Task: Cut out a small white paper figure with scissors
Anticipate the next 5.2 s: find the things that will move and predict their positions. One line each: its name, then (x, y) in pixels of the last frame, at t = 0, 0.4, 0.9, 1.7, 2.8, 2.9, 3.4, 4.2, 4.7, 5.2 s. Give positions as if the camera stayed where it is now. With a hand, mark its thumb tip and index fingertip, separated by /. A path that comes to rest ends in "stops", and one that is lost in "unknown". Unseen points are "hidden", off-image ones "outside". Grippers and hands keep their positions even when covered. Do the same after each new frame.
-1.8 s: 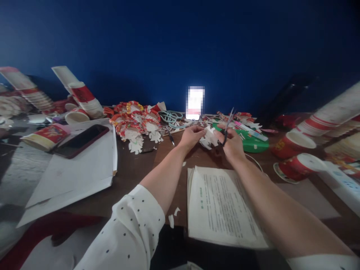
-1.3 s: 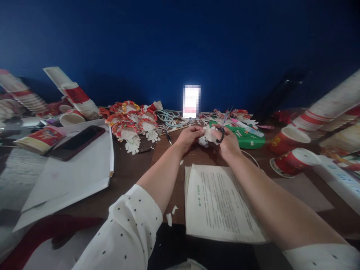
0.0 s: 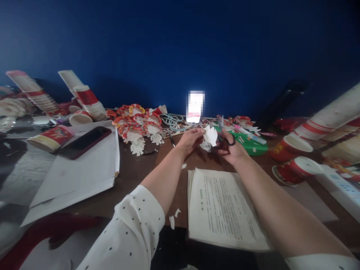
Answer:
black-handled scissors: (224, 133) (214, 146) (213, 145) (209, 139) (209, 140) (209, 140) (209, 140) (215, 145) (215, 141) (211, 142)
small white paper figure: (210, 136) (208, 134) (207, 136) (203, 136) (203, 135) (203, 135) (204, 136) (206, 136) (204, 135) (201, 136)
left hand: (208, 129)/(203, 132) (206, 128)/(201, 131) (206, 130)/(201, 133) (207, 131)/(200, 132) (206, 130)/(200, 131) (206, 130)/(200, 131) (206, 129)/(200, 131) (205, 130)/(200, 132) (203, 129)/(197, 131) (199, 128)/(196, 129)
right hand: (218, 130)/(217, 137) (206, 145)/(210, 151) (204, 147)/(209, 152) (209, 145)/(209, 140) (209, 145)/(209, 143) (209, 145)/(209, 143) (208, 145)/(208, 142) (206, 148)/(212, 153) (208, 143)/(211, 146) (203, 147)/(203, 147)

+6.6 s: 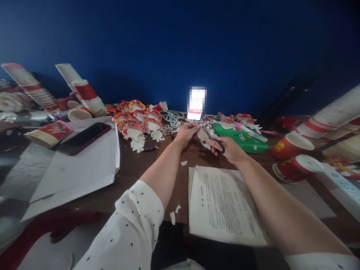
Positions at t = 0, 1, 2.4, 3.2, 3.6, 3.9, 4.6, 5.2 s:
black-handled scissors: (211, 140) (212, 138) (212, 139) (221, 132) (217, 135) (219, 132) (227, 128) (226, 129)
small white paper figure: (202, 133) (203, 134) (203, 135) (205, 136) (205, 136) (206, 137) (212, 135) (208, 133)
left hand: (203, 125)/(199, 128) (203, 127)/(200, 129) (204, 129)/(200, 131) (204, 128)/(200, 129) (203, 128)/(200, 128) (206, 131)/(204, 131) (216, 142)/(209, 138) (208, 130)/(205, 129)
right hand: (204, 139)/(208, 148) (207, 137)/(205, 144) (204, 141)/(210, 148) (212, 131)/(214, 139) (207, 136)/(209, 140) (207, 137)/(210, 130) (214, 132)/(216, 128) (214, 133)/(215, 129)

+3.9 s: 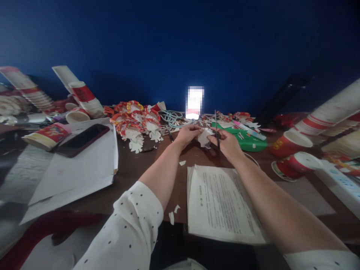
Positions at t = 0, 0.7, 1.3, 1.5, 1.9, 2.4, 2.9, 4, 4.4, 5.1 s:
black-handled scissors: (217, 131) (225, 126) (224, 128) (224, 129) (215, 135) (208, 138) stops
small white paper figure: (205, 137) (210, 134) (206, 132) (207, 130) (196, 124) (195, 118) (196, 119) stops
left hand: (204, 130)/(202, 130) (214, 141)/(208, 138) (206, 130)/(204, 128) (210, 127)/(205, 128) (204, 125)/(199, 125) (201, 122)/(195, 124) (204, 123)/(197, 126) stops
right hand: (205, 137)/(209, 129) (212, 131)/(214, 127) (212, 132)/(213, 129) (212, 130)/(213, 127) (206, 134)/(207, 136) (201, 140)/(199, 143) stops

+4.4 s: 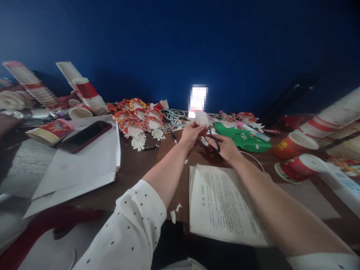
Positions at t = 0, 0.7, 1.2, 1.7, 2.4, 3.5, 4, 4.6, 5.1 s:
black-handled scissors: (212, 137) (211, 136) (212, 135) (212, 135) (212, 135) (228, 129) (230, 128) stops
small white paper figure: (201, 119) (202, 119) (202, 119) (202, 118) (202, 118) (211, 124) stops
left hand: (209, 123)/(203, 125) (208, 124)/(203, 126) (210, 122)/(203, 125) (210, 122)/(203, 125) (210, 122)/(203, 124) (216, 133)/(212, 129) stops
right hand: (203, 138)/(202, 139) (202, 137)/(202, 140) (203, 136)/(205, 144) (204, 137)/(205, 144) (203, 139)/(209, 147) (216, 129)/(217, 126) stops

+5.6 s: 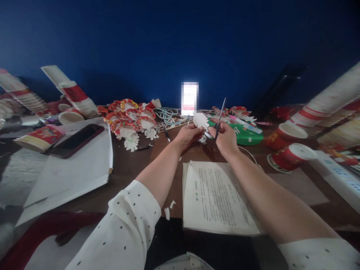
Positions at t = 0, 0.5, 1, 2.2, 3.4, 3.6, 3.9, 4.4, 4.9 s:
black-handled scissors: (219, 121) (204, 132) (203, 134) (201, 135) (194, 130) (197, 134) (198, 133) (199, 128) (200, 136)
small white paper figure: (201, 121) (179, 116) (172, 108) (161, 103) (166, 102) (171, 101) (178, 103) (171, 112) (177, 112)
left hand: (206, 128)/(203, 127) (188, 120)/(186, 120) (178, 109)/(177, 106) (168, 103)/(168, 99) (172, 104)/(171, 101) (177, 105)/(177, 105) (185, 107)/(185, 108) (179, 114)/(175, 118) (183, 117)/(180, 117)
right hand: (207, 126)/(209, 120) (199, 138)/(207, 131) (206, 140)/(207, 135) (169, 154)/(174, 148) (194, 141)/(190, 139) (200, 141)/(201, 138) (198, 141)/(199, 137) (194, 132)/(194, 126) (191, 137)/(192, 135)

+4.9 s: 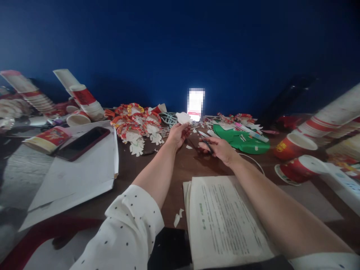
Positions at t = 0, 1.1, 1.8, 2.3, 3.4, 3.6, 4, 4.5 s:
small white paper figure: (183, 118) (191, 122) (192, 123) stops
left hand: (189, 123)/(186, 123) (197, 128)/(195, 127) stops

